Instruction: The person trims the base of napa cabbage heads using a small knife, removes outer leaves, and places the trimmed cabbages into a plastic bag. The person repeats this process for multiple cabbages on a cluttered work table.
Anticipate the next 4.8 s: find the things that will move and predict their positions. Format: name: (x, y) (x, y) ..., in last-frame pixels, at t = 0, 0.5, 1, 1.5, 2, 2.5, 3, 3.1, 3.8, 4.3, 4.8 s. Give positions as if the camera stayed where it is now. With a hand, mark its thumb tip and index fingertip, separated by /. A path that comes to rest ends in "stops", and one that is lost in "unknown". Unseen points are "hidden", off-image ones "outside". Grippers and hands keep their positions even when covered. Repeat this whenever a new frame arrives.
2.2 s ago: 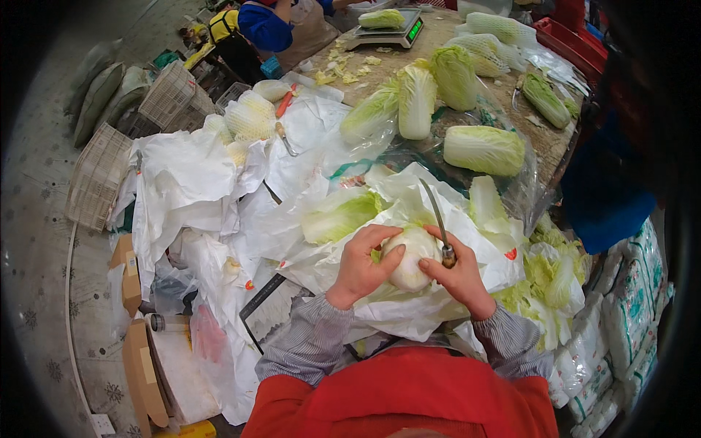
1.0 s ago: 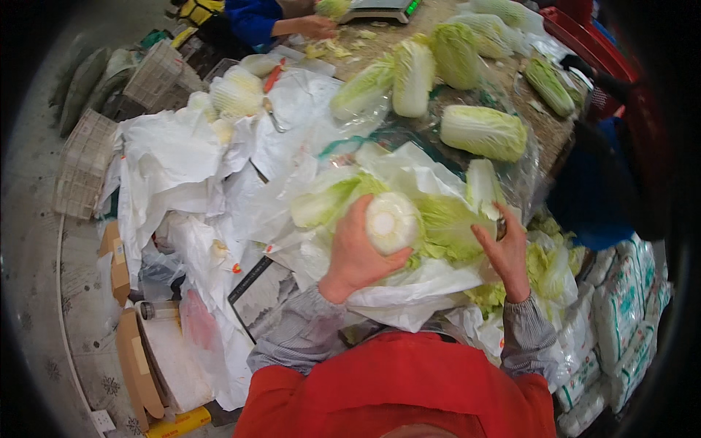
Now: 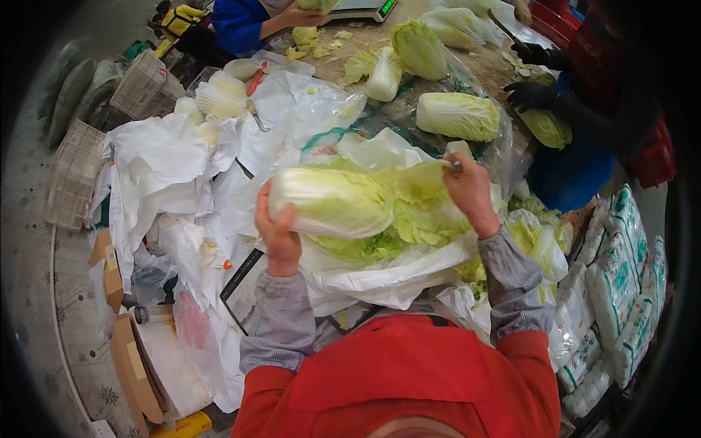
curved knife with wooden handle: (453, 165) (444, 163) (398, 181) (414, 171) (430, 191) (408, 173) (383, 209) (421, 243) (433, 200) (474, 199) (466, 198)
napa cabbage head: (331, 203) (357, 170) (362, 224) (358, 256) (361, 201) (331, 207) (334, 205) (325, 203) (334, 206) (333, 68) (367, 43)
left hand: (289, 207)/(280, 177) (286, 207)/(303, 156) (355, 244)/(351, 196) (321, 266)/(351, 213) (320, 224)/(343, 177) (348, 234)/(296, 184) (345, 228)/(300, 183) (344, 227)/(296, 184) (296, 198)/(319, 171) (312, 48)/(326, 56) (447, 137)/(452, 98)
right hand: (446, 173)/(445, 160) (404, 217)/(400, 185) (390, 220)/(387, 177) (416, 216)/(411, 189) (404, 249)/(399, 192) (418, 200)/(416, 166) (407, 238)/(397, 226) (414, 248)/(403, 236) (438, 229)/(425, 208) (462, 225)/(457, 219) (454, 221)/(452, 221)

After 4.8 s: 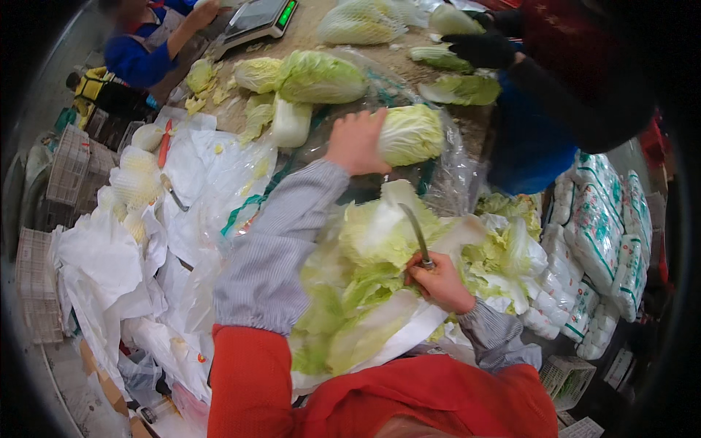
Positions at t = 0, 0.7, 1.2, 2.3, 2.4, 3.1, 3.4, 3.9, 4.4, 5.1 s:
curved knife with wooden handle: (419, 239) (439, 269) (367, 318) (351, 275) (355, 272) (342, 251) (363, 230) (361, 241) (357, 237) (372, 262)
napa cabbage head: (394, 137) (383, 364) (341, 350) (383, 367) (383, 363) (336, 308) (342, 291) (338, 305) (336, 300) (286, 339)
left hand: (383, 168)/(379, 118) (301, 368)/(313, 289) (347, 353)/(314, 299) (385, 373)/(381, 331) (387, 376)/(382, 331) (343, 305)/(287, 256) (324, 295)/(300, 263) (319, 284)/(319, 260) (290, 286)/(244, 276) (244, 320)/(241, 263)
right hand: (411, 269)/(408, 269) (402, 334)/(374, 293) (393, 328)/(389, 317) (379, 292)/(378, 281) (379, 289)/(380, 279) (333, 294)/(335, 250) (350, 274)/(347, 240) (350, 288)/(346, 254) (342, 274)/(341, 245) (352, 315)/(337, 268)

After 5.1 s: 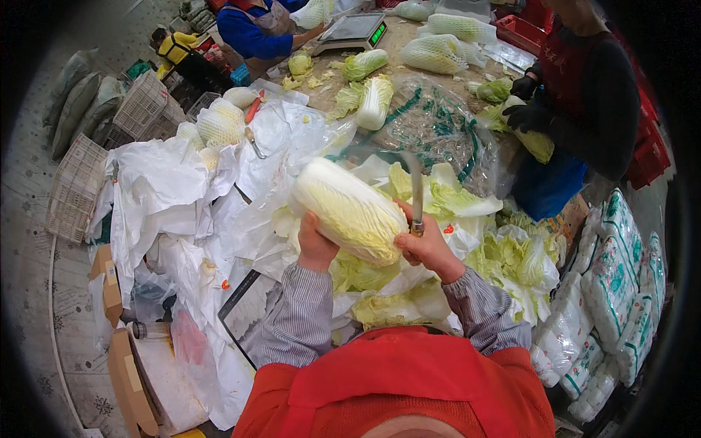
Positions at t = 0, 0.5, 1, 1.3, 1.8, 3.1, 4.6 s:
curved knife with wooden handle: (417, 199) (378, 211) (421, 192) (453, 201) (466, 219) (497, 174) hidden
napa cabbage head: (350, 212) (344, 212) (374, 232) (336, 216) (318, 84) (283, 102) (283, 102)
empty clear plastic bag with green print: (429, 131) (429, 131) (429, 131) (429, 131) (429, 131) (386, 208) (459, 303)
white wrapping paper with loose cabbage leaves: (383, 257) (383, 257) (383, 257) (383, 257) (383, 257) (390, 275) (437, 336)
left hand: (311, 211)/(319, 178) (364, 229)/(319, 184) (383, 254)/(352, 198) (329, 223)/(307, 179) (297, 93)/(305, 98) (323, 269)/(316, 268) (419, 318)/(420, 308)
right hand: (395, 235)/(389, 204) (396, 242)/(392, 222) (407, 234)/(398, 208) (436, 221)/(434, 211) (448, 233)/(449, 230) (481, 192)/(482, 179) (490, 327)/(490, 321)

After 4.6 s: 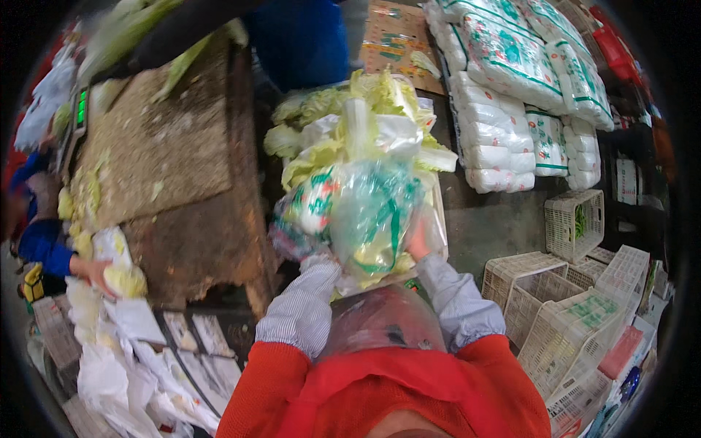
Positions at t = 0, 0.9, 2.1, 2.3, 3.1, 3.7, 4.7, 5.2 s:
white wrapping paper with loose cabbage leaves: (372, 257) (349, 262) stops
large green-printed pack of wrapped cabbages: (526, 64) (526, 64) (526, 64) (526, 64) (526, 64) (526, 64) (552, 80) (553, 83)
left hand: (338, 264)/(333, 252) (362, 334)/(359, 306) (247, 388)/(241, 391) (244, 391)/(238, 390) (267, 301)/(241, 293) (498, 239)/(493, 219) (579, 121)/(584, 95) (572, 107)/(581, 87)
right hand: (409, 212)/(405, 203) (353, 290)/(343, 269) (228, 263)/(220, 243) (231, 287)/(214, 272) (402, 281)/(399, 269) (535, 212)/(532, 210) (604, 112)/(603, 119) (604, 114)/(596, 118)

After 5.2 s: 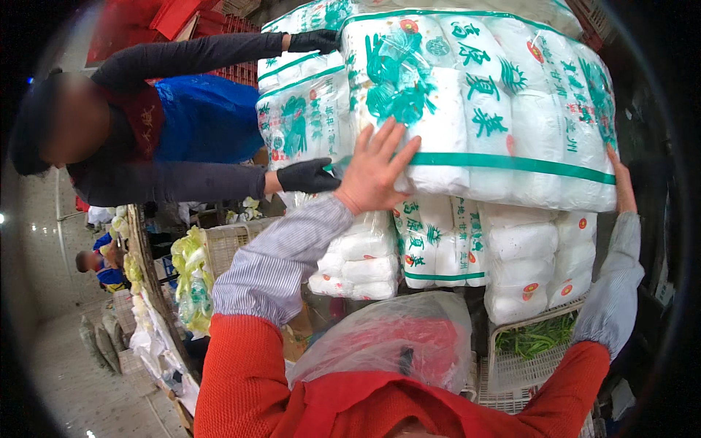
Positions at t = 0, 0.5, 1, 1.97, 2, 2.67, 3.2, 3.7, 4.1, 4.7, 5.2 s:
curved knife with wooden handle: hidden hidden hidden hidden hidden (200, 369) (200, 369) (198, 373) (169, 370) (150, 326) (141, 292)
large green-printed pack of wrapped cabbages: (476, 109) (369, 147) (336, 181) (301, 180) (301, 182) (175, 260) (157, 278) stops
left hand: (405, 192)/(418, 140) (295, 226)/(292, 223) (324, 247)/(339, 248) (281, 266)/(296, 261) (277, 270)/(293, 264) (150, 303)/(156, 292) (149, 310)/(146, 310) (200, 374)/(202, 378) (174, 369)/(176, 367) (164, 347)/(161, 343) (166, 349)/(165, 345)
right hand: (607, 147)/(596, 154) (432, 250)/(448, 250) (438, 193)/(438, 196) (388, 231)/(393, 224) (378, 236)/(383, 228) (189, 294)/(190, 286) (199, 329)/(201, 321) (188, 322)/(190, 315) (162, 349)/(164, 344) (146, 335)/(145, 330) (141, 315)/(138, 315)

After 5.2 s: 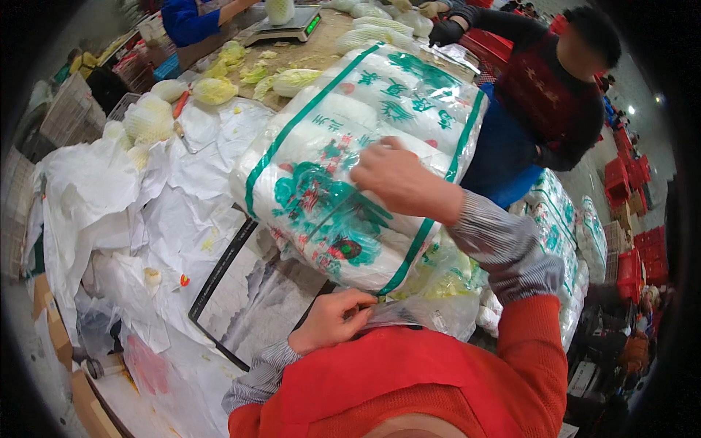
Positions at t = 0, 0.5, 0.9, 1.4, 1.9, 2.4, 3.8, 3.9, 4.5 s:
curved knife with wooden handle: (411, 162) (411, 114) (326, 98) (456, 187) (491, 214) (437, 260) (444, 186) (439, 186) (273, 141)
left hand: (368, 312)/(370, 301) (355, 286)/(358, 280) (347, 183)/(343, 166) (352, 173)/(348, 160) (380, 178)/(364, 183) (371, 336)/(354, 350) (226, 187)/(225, 202) (228, 180)/(223, 185) (231, 187)/(229, 189)
right hand: (369, 186)/(364, 179) (441, 102)/(428, 98) (359, 111)/(358, 101) (477, 208)/(478, 199) (497, 246)/(502, 243) (433, 279)/(437, 274) (453, 213)/(450, 206) (450, 215)/(447, 207) (290, 158)/(301, 156)

